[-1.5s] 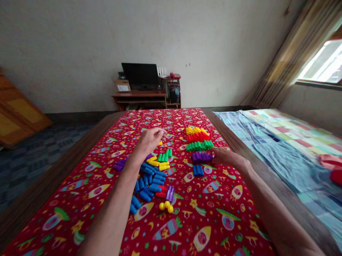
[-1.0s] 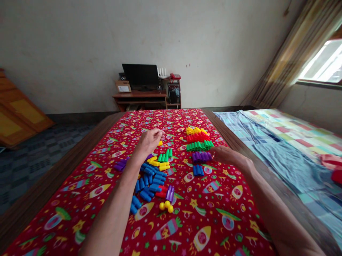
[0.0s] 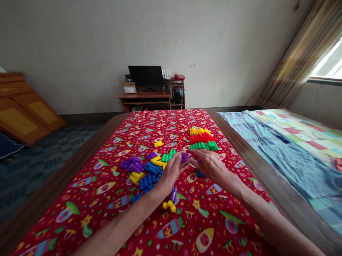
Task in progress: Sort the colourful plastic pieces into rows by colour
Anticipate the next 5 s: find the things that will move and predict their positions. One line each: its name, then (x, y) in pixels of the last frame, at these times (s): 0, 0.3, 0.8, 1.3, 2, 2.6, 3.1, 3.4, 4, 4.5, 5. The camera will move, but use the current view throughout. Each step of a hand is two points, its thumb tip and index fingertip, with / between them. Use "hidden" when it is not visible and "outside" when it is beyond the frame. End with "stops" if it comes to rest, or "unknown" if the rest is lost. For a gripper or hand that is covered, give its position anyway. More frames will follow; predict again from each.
purple plastic block: (185, 156) (186, 162) (223, 155) (218, 156) (217, 156) (218, 157) (218, 157) (218, 157) (218, 157) hidden hidden
purple plastic block: (152, 156) (152, 156) (152, 156) (152, 155) (154, 150) (159, 151) (179, 164) (182, 163) (183, 167) (210, 151) (215, 154)
left hand: (182, 154)/(185, 153) (188, 164)/(189, 158) (152, 149)/(157, 147) (152, 157)/(156, 149) (158, 152)/(157, 143) (165, 154)/(164, 146) (182, 168)/(180, 150) (184, 166)/(184, 158) (186, 168)/(186, 153) (172, 155)/(172, 145) (125, 153)/(126, 152)
right hand: (191, 160)/(191, 157) (188, 169)/(184, 162) (225, 158)/(221, 156) (220, 158)/(213, 154) (221, 158)/(215, 154) (220, 159)/(213, 155) (191, 164)/(184, 160) (188, 166)/(182, 162) (186, 172)/(176, 164) (211, 154)/(206, 149) (218, 158)/(212, 156)

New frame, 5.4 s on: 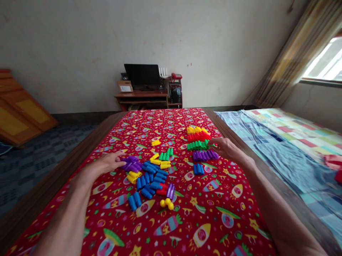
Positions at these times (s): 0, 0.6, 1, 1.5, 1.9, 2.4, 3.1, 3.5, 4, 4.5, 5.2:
purple plastic block: (126, 163) (142, 145) (176, 163) (182, 163) (182, 162) (183, 163) (206, 152) (205, 155) hidden hidden hidden
purple plastic block: (133, 160) (143, 153) (142, 155) (142, 155) (142, 155) (142, 155) (142, 155) (142, 154) (163, 147) (181, 164) (212, 152)
left hand: (127, 161)/(127, 158) (148, 148)/(143, 144) (180, 165)/(177, 163) (180, 164)/(177, 161) (179, 162)/(181, 161) (177, 162)/(175, 162) (151, 149)/(150, 149) (145, 156)/(146, 153) (164, 152)/(161, 141) (183, 166)/(182, 151) (176, 159)/(178, 156)
right hand: (210, 148)/(208, 148) (199, 154)/(194, 155) (181, 165)/(176, 165) (184, 172)/(176, 160) (182, 168)/(177, 161) (184, 169)/(180, 160) (203, 154)/(202, 152) (202, 151)/(202, 151) (186, 166)/(181, 155) (183, 170)/(174, 162) (218, 153)/(206, 147)

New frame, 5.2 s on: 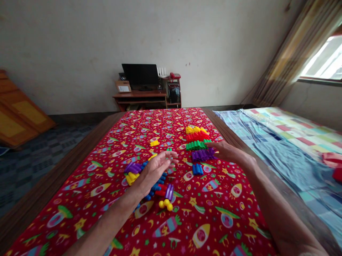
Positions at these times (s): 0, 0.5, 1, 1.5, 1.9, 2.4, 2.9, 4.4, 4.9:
purple plastic block: (136, 167) (136, 167) (136, 167) (136, 167) (138, 163) (149, 164) (146, 157) (199, 145) (202, 149)
purple plastic block: (129, 168) (129, 168) (131, 166) (132, 165) (133, 164) (137, 167) (136, 154) (156, 182) (163, 181)
blue plastic block: (146, 166) (146, 166) (146, 166) (146, 166) (152, 164) (160, 167) (175, 177) (179, 182) (179, 182)
left hand: (174, 160)/(177, 156) (174, 160)/(177, 157) (162, 154)/(166, 152) (134, 177)/(140, 166) (141, 166)/(143, 163) (149, 167)/(148, 166) (146, 159)/(146, 158) (162, 165)/(165, 166) (166, 170)/(167, 168)
right hand: (217, 153)/(205, 146) (217, 155)/(204, 148) (213, 150)/(207, 145) (208, 150)/(203, 149) (209, 149)/(204, 150) (181, 170)/(174, 162) (169, 185)/(166, 179) (199, 151)/(193, 146) unknown

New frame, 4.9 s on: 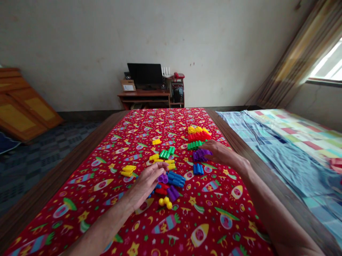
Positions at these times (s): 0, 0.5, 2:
purple plastic block: (163, 178) (171, 173) (205, 149)
left hand: (166, 169)/(168, 166) (170, 172)/(170, 164) (177, 190)/(178, 184)

